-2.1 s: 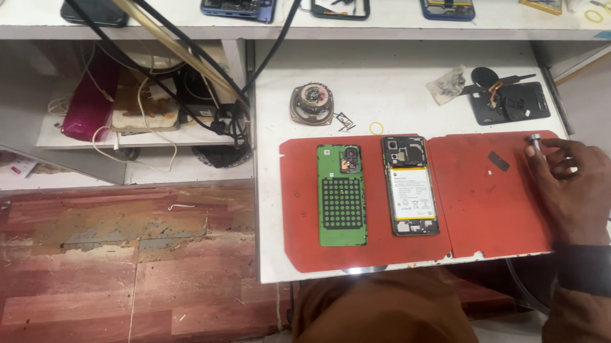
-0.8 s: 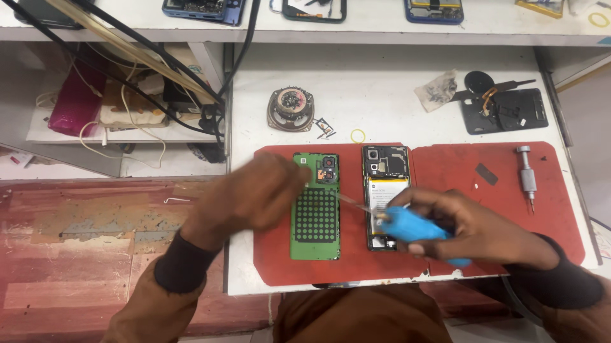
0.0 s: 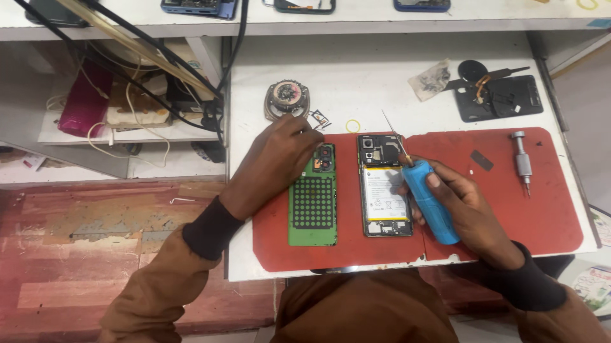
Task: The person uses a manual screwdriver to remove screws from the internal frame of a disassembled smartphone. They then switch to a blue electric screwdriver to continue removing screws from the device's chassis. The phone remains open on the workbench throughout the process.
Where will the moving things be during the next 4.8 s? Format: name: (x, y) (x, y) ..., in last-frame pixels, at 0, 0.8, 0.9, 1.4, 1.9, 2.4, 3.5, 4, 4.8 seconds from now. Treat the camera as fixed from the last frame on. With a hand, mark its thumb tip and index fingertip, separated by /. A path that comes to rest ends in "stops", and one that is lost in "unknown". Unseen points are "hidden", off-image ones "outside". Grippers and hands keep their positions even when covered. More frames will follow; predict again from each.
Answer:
blue electric screwdriver: (430, 200) (438, 198) (442, 202) (429, 181) (430, 198) (434, 214) (426, 212) (436, 218) (467, 211)
open smartphone with exposed battery: (385, 185) (385, 185) (385, 185) (385, 185) (385, 185) (385, 185) (388, 190) (398, 187) (395, 193)
red and navy glue tube: hidden hidden hidden hidden (228, 170) (371, 120) stops
right hand: (432, 175)/(408, 158) (449, 167)/(419, 163) (452, 169)/(423, 162) (439, 146)/(408, 143) (453, 161)/(414, 155) (407, 217)/(419, 172) (392, 243)/(413, 185) (402, 237)/(427, 184) (456, 225)/(445, 175)

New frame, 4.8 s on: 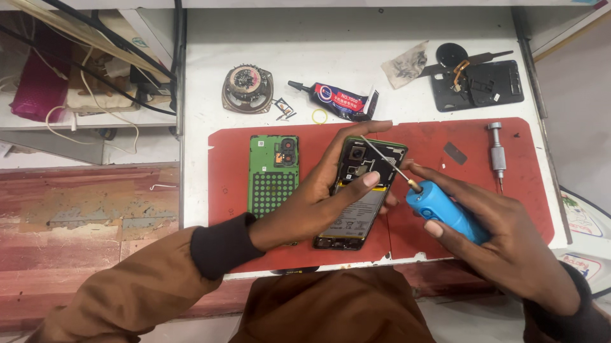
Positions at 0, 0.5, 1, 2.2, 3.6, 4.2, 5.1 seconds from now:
blue electric screwdriver: (444, 212) (441, 209) (452, 211) (457, 199) (463, 213) (455, 221) (405, 244)
open smartphone with exposed battery: (360, 194) (359, 195) (358, 195) (356, 202) (349, 197) (343, 188) (334, 178)
left hand: (375, 176)/(384, 127) (376, 180)/(387, 141) (375, 179)/(384, 143) (378, 188)/(390, 152) (369, 165)/(379, 151) (357, 153)/(372, 141) (363, 164)/(371, 127)
right hand: (430, 227)/(421, 170) (430, 223)/(420, 172) (438, 223)/(431, 175) (443, 216)/(435, 158) (444, 225)/(447, 179) (438, 235)/(442, 190) (389, 245)/(393, 202)

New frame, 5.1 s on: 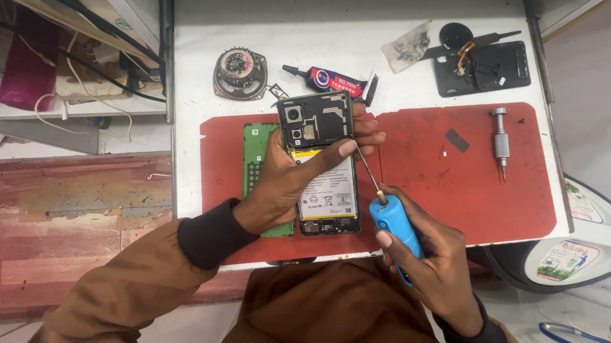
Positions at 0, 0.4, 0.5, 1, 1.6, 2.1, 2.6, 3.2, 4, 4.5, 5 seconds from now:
blue electric screwdriver: (397, 233) (408, 231) (406, 229) (440, 202) (463, 195) (376, 238) (384, 234) (388, 235) (409, 226) (412, 220) (413, 221)
open smartphone with exposed battery: (322, 166) (317, 162) (314, 159) (351, 169) (332, 162) (332, 161) (332, 161) (331, 164) (333, 164) (334, 169) (330, 168)
left hand: (352, 151)/(361, 112) (341, 143)/(350, 97) (332, 135)/(342, 91) (211, 126)/(339, 71) (308, 128)/(374, 105) (313, 113)/(370, 98) (311, 114)/(368, 103) (317, 121)/(370, 107) (316, 143)/(362, 132) (322, 153)/(374, 131) (314, 152)/(374, 114)
right hand: (381, 234)/(386, 190) (389, 230)/(398, 187) (377, 233)/(398, 188) (413, 182)/(443, 146) (433, 183)/(454, 149) (362, 236)/(350, 189) (369, 227)/(361, 184) (372, 231)/(364, 188) (389, 216)/(385, 179) (393, 209)/(393, 175) (394, 209)/(396, 175)

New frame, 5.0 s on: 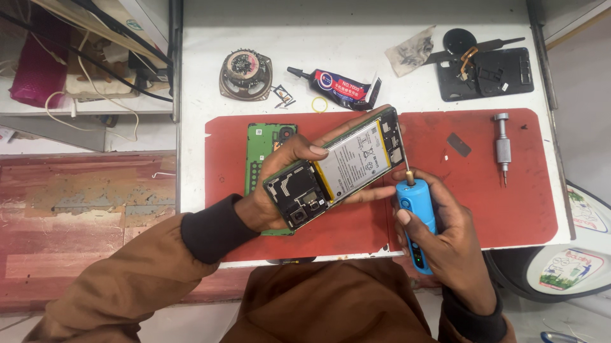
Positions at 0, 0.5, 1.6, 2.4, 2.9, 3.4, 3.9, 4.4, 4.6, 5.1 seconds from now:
blue electric screwdriver: (417, 223) (419, 222) (414, 224) (404, 225) (412, 219) (411, 217) (414, 218) (415, 218) (415, 216) (424, 218)
open smartphone with exposed battery: (335, 168) (337, 171) (335, 169) (333, 173) (333, 171) (334, 172) (333, 178) (334, 184) stops
left hand: (320, 151)/(380, 115) (320, 151)/(380, 120) (310, 157)/(381, 113) (304, 181)/(383, 109) (310, 173)/(384, 106) (311, 175)/(381, 107) (316, 182)/(375, 116) (340, 158)/(385, 112) (339, 160)/(384, 113) (334, 170)/(383, 121)
right hand: (398, 211)/(401, 177) (400, 211)/(406, 176) (395, 212)/(400, 179) (386, 218)/(388, 178) (392, 213)/(399, 173) (391, 211)/(399, 171) (395, 212)/(402, 173) (394, 213)/(401, 176) (395, 211)/(402, 173) (404, 212)/(411, 172)

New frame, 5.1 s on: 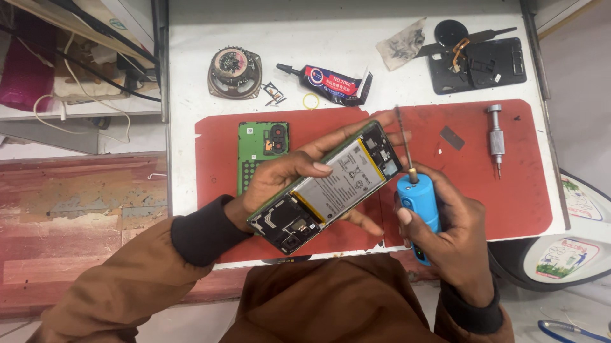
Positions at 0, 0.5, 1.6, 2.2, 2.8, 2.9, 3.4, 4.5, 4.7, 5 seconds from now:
blue electric screwdriver: (420, 214) (437, 210) (439, 201) (434, 193) (435, 191) (430, 190) (440, 191) (423, 206) (424, 203) (426, 202)
left hand: (326, 170)/(375, 118) (344, 157)/(372, 108) (348, 155)/(371, 129) (350, 152)/(373, 130) (356, 173)/(374, 131) (356, 173)/(374, 132) (353, 171)/(373, 132) (344, 145)/(369, 128) (344, 146)/(368, 129) (347, 147)/(373, 130)
right hand: (399, 209)/(406, 169) (416, 221)/(419, 164) (424, 216)/(423, 161) (418, 209)/(419, 155) (419, 207)/(420, 147) (417, 207)/(419, 145) (428, 206)/(429, 147) (405, 217)/(410, 162) (407, 211)/(411, 157) (408, 208)/(413, 156)

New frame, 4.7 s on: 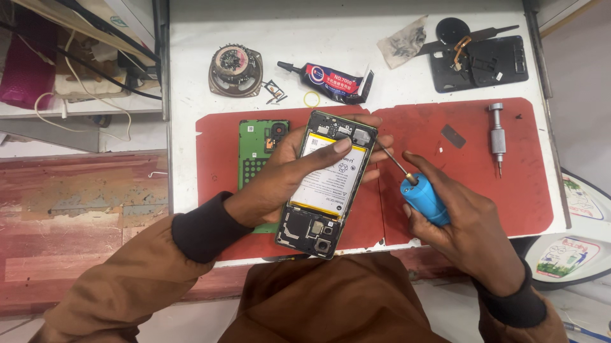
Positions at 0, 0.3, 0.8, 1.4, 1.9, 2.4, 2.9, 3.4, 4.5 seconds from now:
blue electric screwdriver: (425, 201) (426, 200) (397, 244) (391, 237) (391, 243) (393, 239) (378, 239) (374, 257) (387, 246)
open smartphone with exposed battery: (327, 184) (327, 185) (320, 174) (323, 176) (323, 177) (325, 179) (305, 155) (301, 151) (305, 156)
left hand: (344, 144)/(369, 127) (348, 145)/(374, 128) (325, 118)/(357, 102) (331, 122)/(362, 107) (327, 121)/(359, 103) (330, 122)/(361, 103) (278, 97)/(329, 72) (290, 102)/(343, 85) (302, 107)/(351, 112)
right hand: (407, 209)/(412, 155) (409, 207)/(413, 154) (379, 243)/(374, 191) (372, 234)/(370, 188) (369, 242)/(366, 194) (371, 236)/(369, 190) (354, 240)/(359, 194) (361, 254)/(354, 197) (368, 242)/(360, 195)

